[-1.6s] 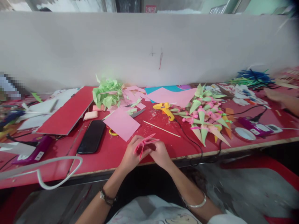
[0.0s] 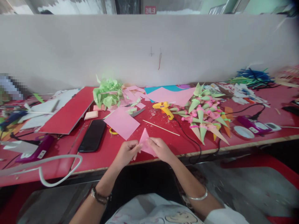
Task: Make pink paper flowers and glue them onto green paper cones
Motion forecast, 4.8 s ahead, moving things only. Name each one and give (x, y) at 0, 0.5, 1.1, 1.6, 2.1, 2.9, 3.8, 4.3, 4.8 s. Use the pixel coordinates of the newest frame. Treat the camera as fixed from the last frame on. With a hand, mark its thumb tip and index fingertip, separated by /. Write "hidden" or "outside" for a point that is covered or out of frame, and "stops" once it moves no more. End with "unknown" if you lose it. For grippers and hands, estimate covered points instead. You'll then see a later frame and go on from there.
small folded pink paper triangle: (146, 141) (144, 140) (146, 146) (146, 148) (145, 147) (146, 148) (145, 147) (145, 144) (144, 144)
left hand: (143, 144)/(139, 153) (138, 139)/(136, 150) (140, 145)/(138, 150) (140, 148)/(139, 151) (140, 146)/(136, 151) (136, 148)/(140, 146) (142, 155)/(141, 153) (140, 152)/(140, 153) (141, 149)/(137, 154)
right hand: (147, 139)/(152, 148) (145, 151)/(145, 133) (147, 152)/(142, 147) (145, 147)/(145, 148) (145, 143)/(148, 146) (149, 152)/(141, 146) (147, 156)/(143, 150) (146, 149)/(144, 149) (145, 145)/(149, 149)

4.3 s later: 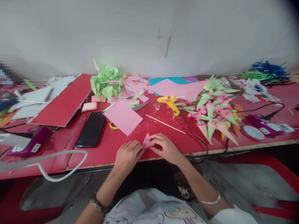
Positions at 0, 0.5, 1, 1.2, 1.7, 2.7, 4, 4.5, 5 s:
small folded pink paper triangle: (148, 141) (147, 141) (147, 141) (146, 141) (145, 143) (149, 145) (145, 132) (140, 125) (139, 123)
pink paper sheet: (123, 116) (123, 116) (123, 116) (123, 116) (123, 116) (123, 116) (124, 115) (123, 117) (131, 131)
left hand: (143, 149)/(142, 150) (144, 146)/(139, 151) (142, 144)/(138, 149) (140, 145)/(139, 148) (139, 146)/(141, 143) (139, 148)/(141, 148) (120, 128)/(129, 121) (115, 126)/(119, 123) (117, 141)/(124, 134)
right hand: (150, 147)/(147, 146) (148, 143)/(152, 146) (149, 140)/(151, 144) (149, 139)/(150, 142) (149, 146)/(145, 140) (155, 166)/(148, 149) (149, 136)/(145, 135) (144, 128)/(137, 123) unknown

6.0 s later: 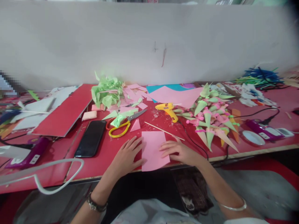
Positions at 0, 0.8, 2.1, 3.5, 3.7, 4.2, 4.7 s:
pink paper sheet: (155, 150) (149, 148) (149, 147) (149, 143) (150, 142) stops
right hand: (166, 158)/(161, 160) (148, 143)/(153, 146) (149, 141)/(152, 144) (150, 137)/(150, 137) (153, 151)/(146, 150) (161, 156)/(155, 150) (168, 144)/(164, 136)

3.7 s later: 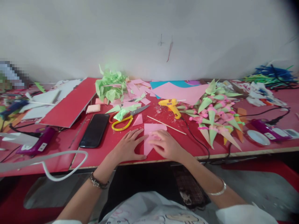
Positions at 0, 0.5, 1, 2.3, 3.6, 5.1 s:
pink paper sheet: (151, 136) (152, 136) (153, 136) (153, 151) (151, 139) (149, 140)
right hand: (154, 145)/(148, 143) (162, 149)/(156, 144) (169, 139)/(166, 131) (165, 148)/(155, 145) (154, 142)/(157, 145) (160, 157)/(155, 147)

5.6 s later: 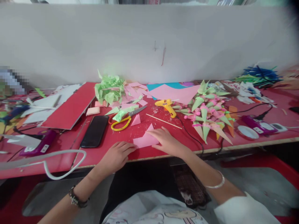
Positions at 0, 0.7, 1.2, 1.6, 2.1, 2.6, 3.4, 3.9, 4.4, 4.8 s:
pink paper sheet: (146, 139) (156, 140) (155, 142) (154, 143) (153, 145) (152, 146) (152, 144) (145, 142) (144, 142) (143, 134)
pink paper strip: hidden hidden hidden hidden (158, 140) (159, 140) (176, 135) (140, 116) (116, 91) (115, 108)
left hand: (127, 154)/(138, 149) (147, 144)/(148, 139) (148, 141)/(148, 133) (148, 141)/(148, 133) (148, 141)/(148, 133) (147, 141)/(148, 133) (148, 141)/(148, 132) (138, 117)/(136, 122) (124, 101)/(127, 95) (132, 147)/(147, 139)
right hand: (154, 143)/(146, 134) (158, 130)/(153, 133) (157, 132)/(155, 129) (156, 132)/(153, 129) (159, 134)/(156, 132) (161, 139)/(157, 136) (177, 133)/(173, 132) (151, 134)/(152, 122) (153, 140)/(146, 132) (155, 136)/(149, 138)

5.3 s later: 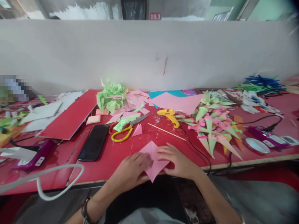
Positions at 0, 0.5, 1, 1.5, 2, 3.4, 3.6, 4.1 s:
pink paper sheet: (153, 160) (150, 153) (150, 152) (150, 152) (148, 152) (150, 153) stops
left hand: (148, 175)/(153, 161) (143, 159)/(142, 161) (141, 154)/(137, 161) (141, 155)/(136, 159) (137, 160)/(146, 151) (118, 166)/(136, 164) (123, 164)/(135, 162) (142, 157)/(146, 152)
right hand: (165, 167)/(157, 162) (160, 153)/(161, 158) (159, 150)/(163, 156) (159, 149)/(162, 154) (154, 154)/(146, 153) (183, 166)/(168, 157) (171, 161)/(165, 153) (160, 161)/(158, 157)

